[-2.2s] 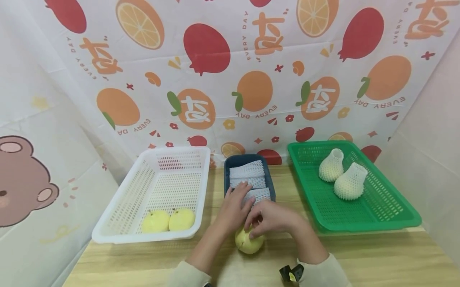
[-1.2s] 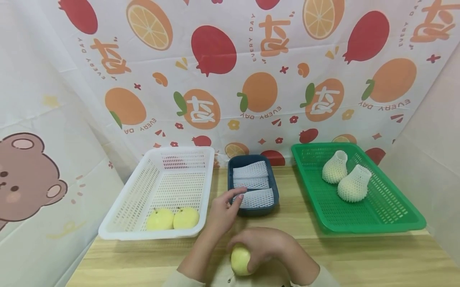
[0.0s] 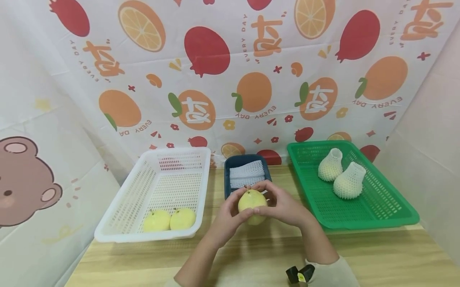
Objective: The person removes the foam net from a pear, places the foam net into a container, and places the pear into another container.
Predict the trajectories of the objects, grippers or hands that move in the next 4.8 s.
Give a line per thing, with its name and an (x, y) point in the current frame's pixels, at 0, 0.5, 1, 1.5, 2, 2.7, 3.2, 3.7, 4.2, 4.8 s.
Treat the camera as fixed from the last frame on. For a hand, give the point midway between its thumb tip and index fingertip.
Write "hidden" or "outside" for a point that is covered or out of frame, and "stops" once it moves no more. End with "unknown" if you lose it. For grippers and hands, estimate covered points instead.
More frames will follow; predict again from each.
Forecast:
yellow pear: (252, 206) (251, 214) (247, 207) (236, 207) (199, 191) (158, 183) (148, 200) (147, 210) (143, 213) (140, 213)
left hand: (240, 198) (239, 202) (236, 200) (232, 201) (190, 182) (150, 180) (138, 198) (135, 201) (134, 204) (165, 176)
right hand: (239, 200) (237, 195) (233, 197) (220, 196) (194, 190) (164, 218) (166, 225) (165, 226) (166, 226) (194, 207)

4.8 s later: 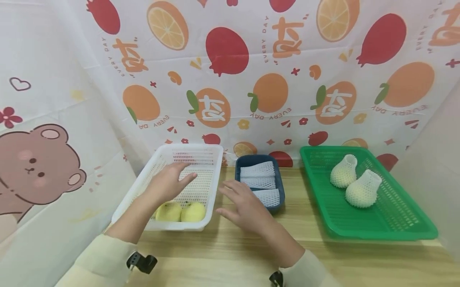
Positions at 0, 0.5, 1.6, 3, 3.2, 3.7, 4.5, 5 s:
yellow pear: (361, 194) (361, 194) (361, 194) (329, 194) (309, 200) (273, 226) (265, 231) (264, 231)
white foam net: (364, 189) (364, 189) (364, 188) (330, 189) (311, 195) (272, 220) (265, 226) (265, 226)
left hand: (180, 170) (237, 188) (325, 228) (299, 196) (283, 193) (262, 202) (257, 219) (255, 219)
right hand: (205, 201) (260, 188) (356, 178) (325, 182) (305, 188) (263, 212) (254, 219) (260, 221)

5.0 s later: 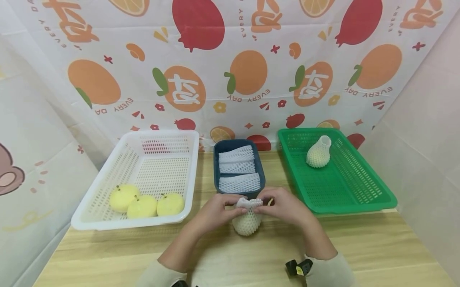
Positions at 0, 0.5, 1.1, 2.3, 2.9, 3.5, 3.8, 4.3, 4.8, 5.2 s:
white foam net: (247, 216) (247, 216) (247, 214) (249, 207) (249, 209) (250, 202) (249, 197) (247, 196) (235, 190) (238, 183)
left hand: (237, 209) (238, 208) (240, 205) (237, 202) (235, 210) (237, 203) (237, 202) (241, 203) (228, 190) (216, 183)
right hand: (242, 211) (240, 211) (238, 207) (241, 199) (239, 201) (233, 204) (230, 206) (233, 206) (226, 204) (238, 184)

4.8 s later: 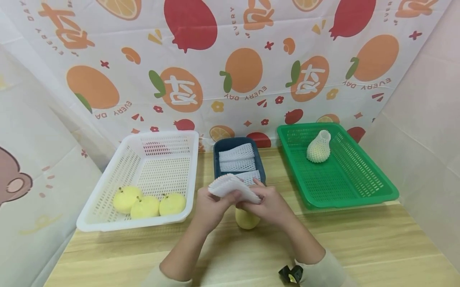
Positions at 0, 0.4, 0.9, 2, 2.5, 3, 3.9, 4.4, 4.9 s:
white foam net: (234, 188) (236, 181) (232, 160) (235, 162) (232, 168) (232, 170) (237, 168) (234, 171) (234, 171)
left hand: (226, 188) (215, 182) (216, 162) (226, 171) (230, 180) (228, 182) (227, 178) (229, 178) (232, 189)
right hand: (225, 201) (237, 181) (243, 164) (236, 166) (232, 171) (232, 180) (233, 185) (234, 213) (233, 205)

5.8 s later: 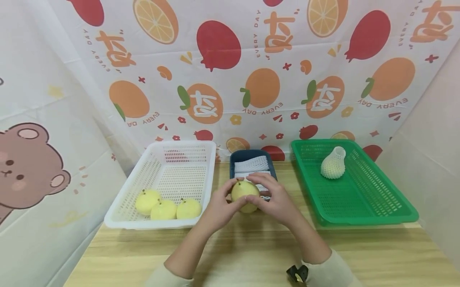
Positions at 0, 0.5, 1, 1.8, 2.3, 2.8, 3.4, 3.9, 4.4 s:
yellow pear: (245, 196) (223, 181) (192, 174) (175, 188) stops
left hand: (235, 188) (211, 171) (185, 170) (169, 186) (167, 186) (167, 185) (204, 169) (280, 194) (315, 214)
right hand: (233, 189) (209, 182) (186, 180) (169, 217) (171, 218) (182, 211) (251, 163) (304, 145) (329, 148)

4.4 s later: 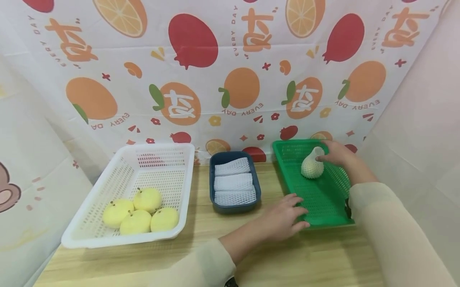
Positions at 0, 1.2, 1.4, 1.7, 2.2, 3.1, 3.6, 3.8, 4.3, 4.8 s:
yellow pear: (312, 167) (311, 167) (309, 161) (301, 163) (273, 217) (238, 241) stops
white foam net: (313, 163) (311, 163) (310, 156) (301, 158) (271, 212) (238, 236) (241, 234) stops
left hand: (297, 218) (296, 219) (295, 212) (278, 200) (233, 197) (227, 226) stops
right hand: (308, 149) (304, 153) (304, 149) (295, 150) (262, 198) (226, 226) (234, 230) (234, 231) (229, 229) (229, 224)

